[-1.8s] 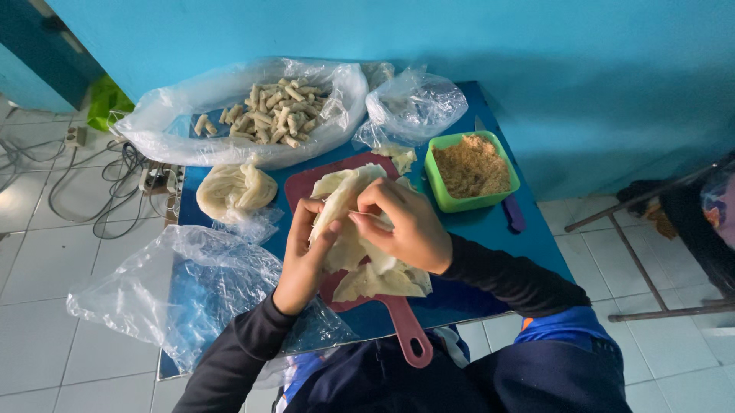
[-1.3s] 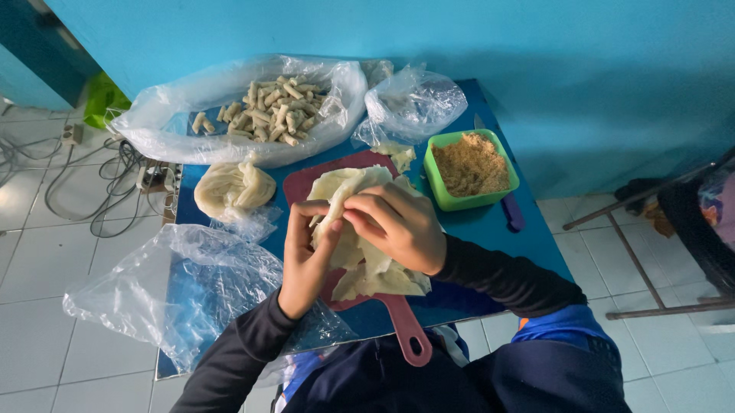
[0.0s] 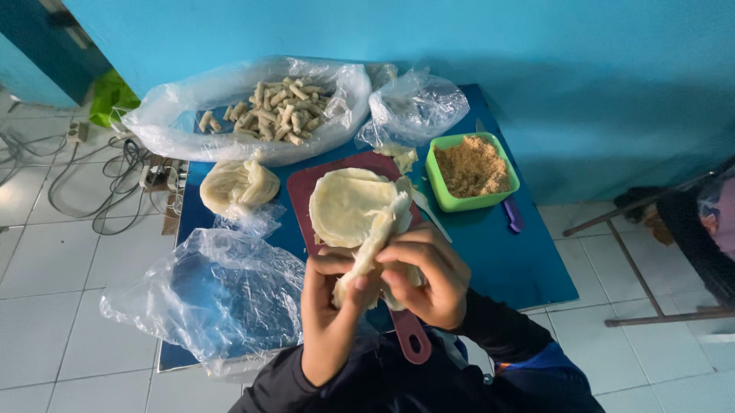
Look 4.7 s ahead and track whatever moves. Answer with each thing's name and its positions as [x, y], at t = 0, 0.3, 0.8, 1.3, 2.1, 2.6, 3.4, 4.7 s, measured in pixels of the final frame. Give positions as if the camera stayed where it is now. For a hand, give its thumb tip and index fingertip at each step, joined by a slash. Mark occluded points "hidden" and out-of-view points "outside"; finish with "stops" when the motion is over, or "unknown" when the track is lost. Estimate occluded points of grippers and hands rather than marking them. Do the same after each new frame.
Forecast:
stack of round pastry wrappers: [367, 255] [368, 255] [363, 245] [362, 239] [362, 245] [364, 250] [365, 246] [373, 254]
left hand: [362, 282]/[351, 269] [367, 267]/[357, 255] [346, 241]/[346, 231] [335, 241]/[337, 224] [336, 246]/[335, 232] [341, 247]/[341, 234] [340, 240]/[334, 235] [357, 259]/[357, 226]
right hand: [384, 266]/[388, 249] [383, 247]/[389, 239] [364, 237]/[375, 209] [358, 237]/[368, 208] [368, 230]/[367, 217] [377, 245]/[374, 238] [361, 241]/[381, 221] [367, 228]/[380, 230]

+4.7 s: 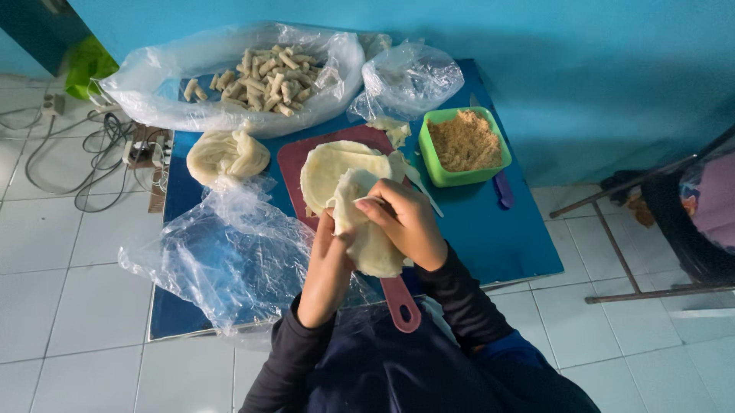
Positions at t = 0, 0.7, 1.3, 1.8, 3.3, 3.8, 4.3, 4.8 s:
stack of round pastry wrappers: [364, 229] [366, 231] [358, 230] [329, 220] [263, 210] [265, 210] [270, 213] [307, 197]
thin round pastry wrapper: hidden hidden [385, 197] [398, 192] [344, 178] [348, 181] [347, 182] [350, 160]
left hand: [349, 234]/[348, 202] [368, 235]/[358, 207] [343, 239]/[338, 201] [307, 236]/[311, 208] [245, 233]/[245, 204] [246, 232]/[243, 203] [251, 235]/[250, 205] [278, 214]/[288, 183]
right hand: [359, 203]/[372, 205] [361, 214]/[367, 209] [409, 170]/[412, 179] [445, 154]/[431, 157] [356, 194]/[355, 186] [377, 167]/[387, 160] [385, 164]/[391, 149] [370, 198]/[355, 172]

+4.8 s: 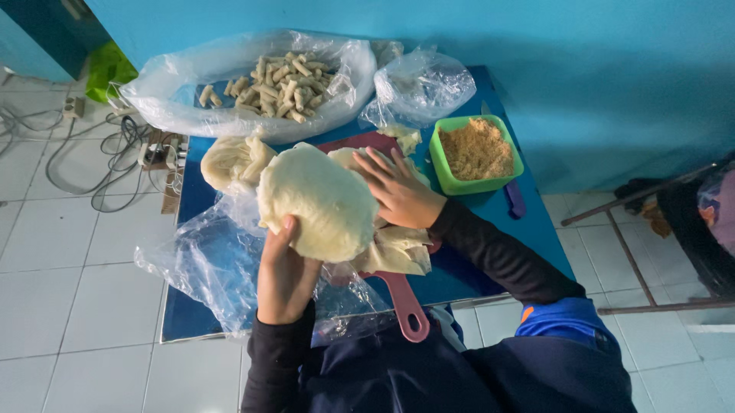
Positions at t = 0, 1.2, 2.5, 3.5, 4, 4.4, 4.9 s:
stack of round pastry wrappers: [317, 203] [328, 192] [363, 233] [362, 242] [365, 249] [359, 257] [359, 258]
thin round pastry wrapper: hidden hidden [362, 201] [358, 211] [354, 216] [368, 228] [368, 224]
left hand: [288, 219]/[298, 188] [334, 226]/[322, 175] [334, 224]/[332, 198] [321, 223]/[319, 199] [338, 226]/[324, 204] [324, 226]/[317, 209] [340, 225]/[326, 207]
right hand: [379, 204]/[365, 177] [351, 206]/[352, 199] [367, 185]/[364, 175] [360, 196]/[356, 185] [355, 215]/[349, 205] [357, 208]/[350, 199] [358, 202]/[352, 193]

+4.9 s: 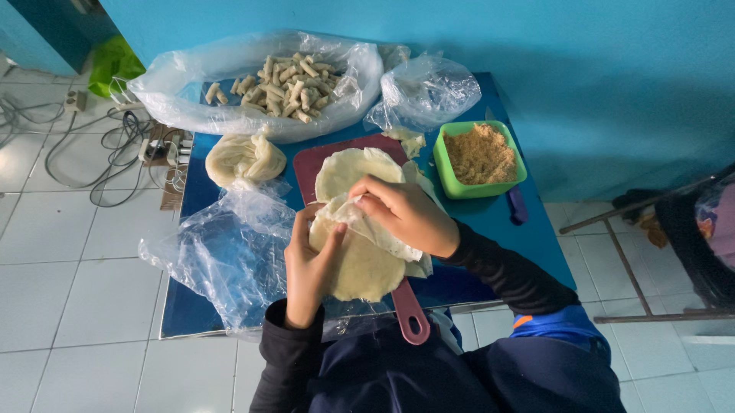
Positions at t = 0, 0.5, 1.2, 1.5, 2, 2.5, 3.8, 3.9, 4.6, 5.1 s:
stack of round pastry wrappers: [359, 259] [350, 254] [345, 271] [339, 271] [294, 228] [270, 216] [316, 194] [331, 198] [331, 192] [335, 203]
thin round pastry wrapper: [370, 226] [378, 209] [398, 202] [404, 195] [421, 158] [360, 180] [364, 172] [360, 164] stops
left hand: [341, 226]/[328, 208] [316, 218]/[312, 206] [325, 230]/[325, 217] [317, 233]/[317, 222] [252, 213]/[249, 198] [228, 215]/[215, 203] [283, 214]/[276, 181] [297, 217]/[293, 176] [330, 229]/[310, 185] [340, 226]/[312, 184]
right hand: [360, 203]/[355, 195] [378, 175]/[366, 174] [403, 155]/[391, 158] [413, 144]/[403, 150] [413, 111]/[400, 113] [344, 222]/[342, 204] [359, 211]/[339, 172] [366, 186]/[351, 146] [354, 212]/[357, 203] [353, 205]/[354, 195]

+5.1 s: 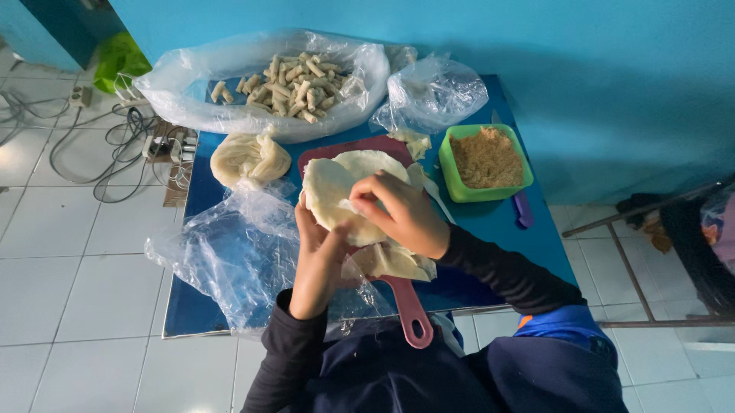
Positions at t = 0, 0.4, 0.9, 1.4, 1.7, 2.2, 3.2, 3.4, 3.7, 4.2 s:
stack of round pastry wrappers: [339, 204] [337, 212] [343, 218] [334, 227] [344, 234] [349, 237] [359, 235] [362, 238] [370, 245] [367, 246]
thin round pastry wrapper: hidden [342, 205] [344, 198] [343, 204] [347, 214] [348, 208] [370, 203] [368, 207] [356, 204] [357, 212]
left hand: [343, 226]/[316, 184] [337, 227]/[315, 190] [338, 216]/[316, 187] [312, 222]/[326, 203] [327, 233]/[324, 208] [336, 233]/[336, 215] [334, 239]/[337, 216] [336, 242]/[340, 221] [350, 241]/[350, 224] [330, 245]/[339, 209]
right hand: [357, 206]/[358, 196] [357, 206]/[349, 201] [366, 208]/[362, 188] [355, 204]/[349, 191] [344, 242]/[341, 201] [358, 214]/[359, 202] [373, 183]/[380, 176] [362, 230]/[369, 192] [361, 212]/[356, 201] [360, 209]/[359, 202]

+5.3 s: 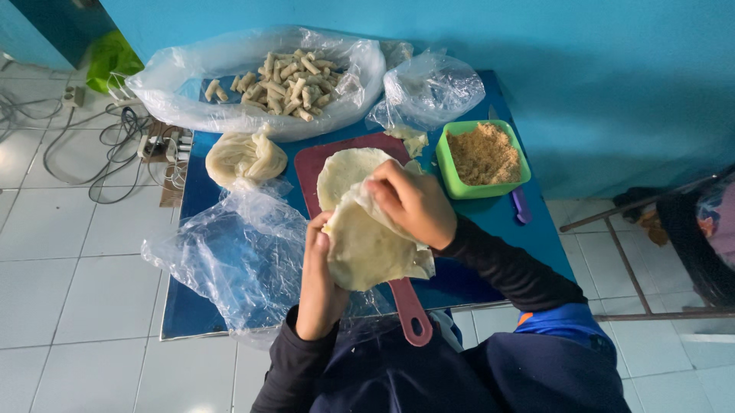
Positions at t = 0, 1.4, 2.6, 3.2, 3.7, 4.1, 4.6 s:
stack of round pastry wrappers: [367, 247] [270, 217] [268, 233] stops
thin round pastry wrapper: [373, 205] [410, 162] [362, 129] [360, 190] stops
left hand: [323, 236]/[337, 219] [229, 244]/[222, 209] [328, 150]/[325, 141] [327, 214]/[335, 203] [329, 224]/[339, 211] [321, 231]/[338, 223] [264, 237]/[222, 227]
right hand: [370, 186]/[377, 180] [405, 131]/[395, 131] [380, 141]/[388, 128] [393, 208]/[391, 204] [401, 217]/[394, 213] [399, 218]/[396, 215] [400, 208]/[397, 205]

